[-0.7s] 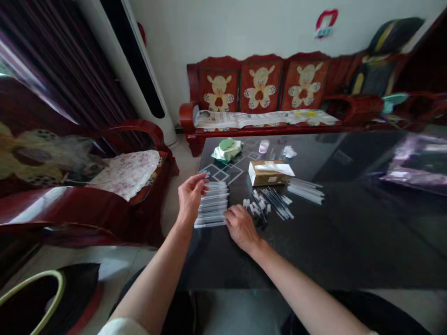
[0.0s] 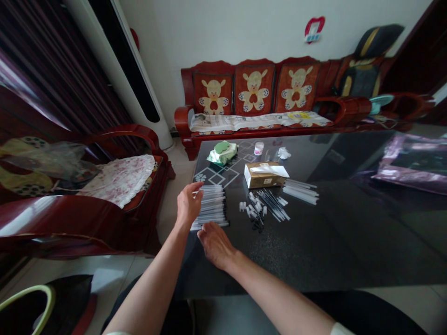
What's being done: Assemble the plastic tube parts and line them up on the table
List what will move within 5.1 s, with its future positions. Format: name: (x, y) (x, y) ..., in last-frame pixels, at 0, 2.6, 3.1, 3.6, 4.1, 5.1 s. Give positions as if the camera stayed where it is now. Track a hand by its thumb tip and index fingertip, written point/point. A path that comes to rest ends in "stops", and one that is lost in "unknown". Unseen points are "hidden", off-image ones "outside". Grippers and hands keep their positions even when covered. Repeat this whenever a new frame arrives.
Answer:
thin black pen refill: hidden hidden hidden (279, 206) (251, 220) (251, 221)
assembled translucent pen: (217, 223) (208, 220) stops
right hand: (203, 239)/(202, 241) (293, 204)/(287, 206) (288, 215)/(288, 217) (289, 213)/(287, 216) (279, 208)/(276, 203) (295, 205)/(294, 206)

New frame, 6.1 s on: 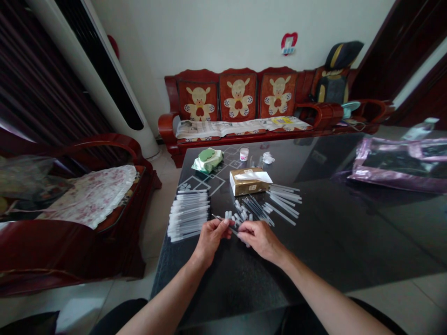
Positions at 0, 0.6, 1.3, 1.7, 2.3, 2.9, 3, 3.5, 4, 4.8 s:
translucent pen barrel: (239, 235) (209, 211) (209, 210) (209, 211) (231, 226) (227, 224) (228, 224) (228, 225) (225, 222) (225, 220)
thin black pen refill: (229, 228) (255, 231) (252, 233) (247, 232) hidden hidden hidden hidden hidden hidden
left hand: (230, 220)/(235, 224) (203, 204)/(199, 192) (202, 202)/(198, 191) (209, 207)/(195, 195) (226, 217)/(228, 214) (221, 216)/(222, 215) (222, 217)/(222, 216) (221, 216)/(223, 217) (219, 214)/(220, 213) (219, 214)/(219, 212)
right hand: (238, 234)/(240, 238) (256, 226)/(257, 232) (253, 231)/(255, 236) (249, 234)/(250, 239) (248, 242)/(236, 223) (271, 208)/(270, 210) (270, 212)/(268, 214) (249, 226)/(248, 227) (247, 223)/(247, 222) (243, 233)/(243, 228)

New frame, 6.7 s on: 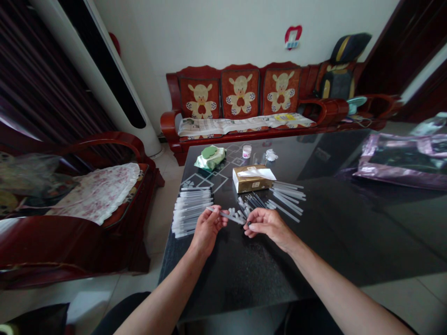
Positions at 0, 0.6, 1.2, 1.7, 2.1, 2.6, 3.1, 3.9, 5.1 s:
right hand: (249, 227)/(249, 222) (250, 227)/(251, 223) (248, 227)/(250, 223) (249, 223)/(249, 221) (248, 222)/(249, 219) (248, 218)/(249, 223) (248, 217)/(247, 222) (249, 216)/(248, 227) (250, 213)/(248, 224)

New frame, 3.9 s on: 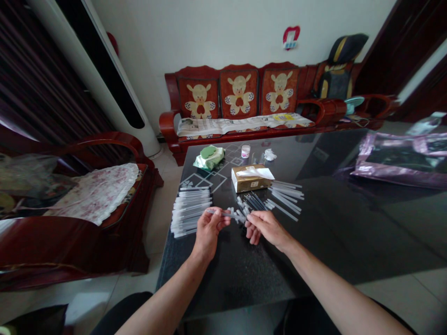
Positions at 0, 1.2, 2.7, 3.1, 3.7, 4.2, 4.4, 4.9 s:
translucent pen barrel: (227, 214) (226, 214) (182, 238) stops
translucent pen barrel: hidden (284, 212) (284, 212) (284, 212) (279, 205) (233, 229) (229, 228) (228, 226)
left hand: (221, 210)/(222, 212) (221, 210)/(222, 211) (218, 230)/(222, 231) (212, 231)/(216, 233) (221, 228)/(226, 225) (232, 222)/(233, 226) (228, 219)/(228, 224) (227, 217)/(227, 223)
right hand: (248, 215)/(247, 226) (248, 212)/(246, 223) (255, 215)/(252, 217) unknown

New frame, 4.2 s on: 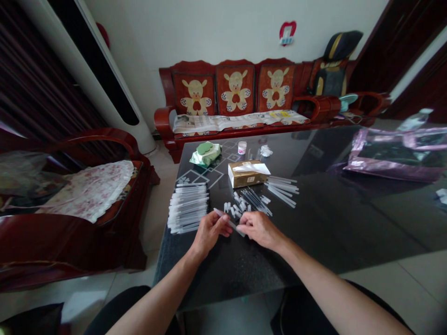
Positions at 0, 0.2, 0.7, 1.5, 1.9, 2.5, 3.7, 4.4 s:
translucent pen barrel: (229, 222) (225, 221) (225, 219) (207, 202) (207, 203) (209, 204) (222, 212) (223, 212)
thin black pen refill: hidden hidden (257, 209) (260, 225) (259, 226) (258, 227) hidden hidden
left hand: (229, 216)/(230, 220) (225, 213)/(225, 218) (224, 211)/(224, 217) (201, 198)/(204, 199) (204, 199)/(205, 200) (206, 200)/(208, 202) (217, 210)/(219, 209) (219, 209)/(221, 209)
right hand: (242, 225)/(243, 228) (263, 211)/(263, 215) (263, 215)/(264, 217) (261, 226)/(264, 227) (260, 227)/(262, 228) (258, 228)/(261, 229) (251, 225)/(246, 227) (244, 216)/(245, 213)

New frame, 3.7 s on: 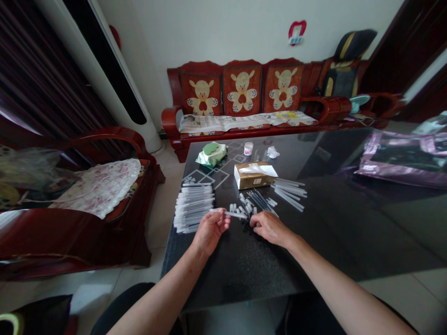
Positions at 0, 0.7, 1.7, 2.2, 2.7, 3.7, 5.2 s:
right hand: (257, 228)/(252, 230) (251, 219)/(252, 215) (249, 221)/(250, 217) (250, 216)/(249, 217) (249, 215)/(249, 216) (249, 212)/(249, 220) (254, 212)/(254, 218)

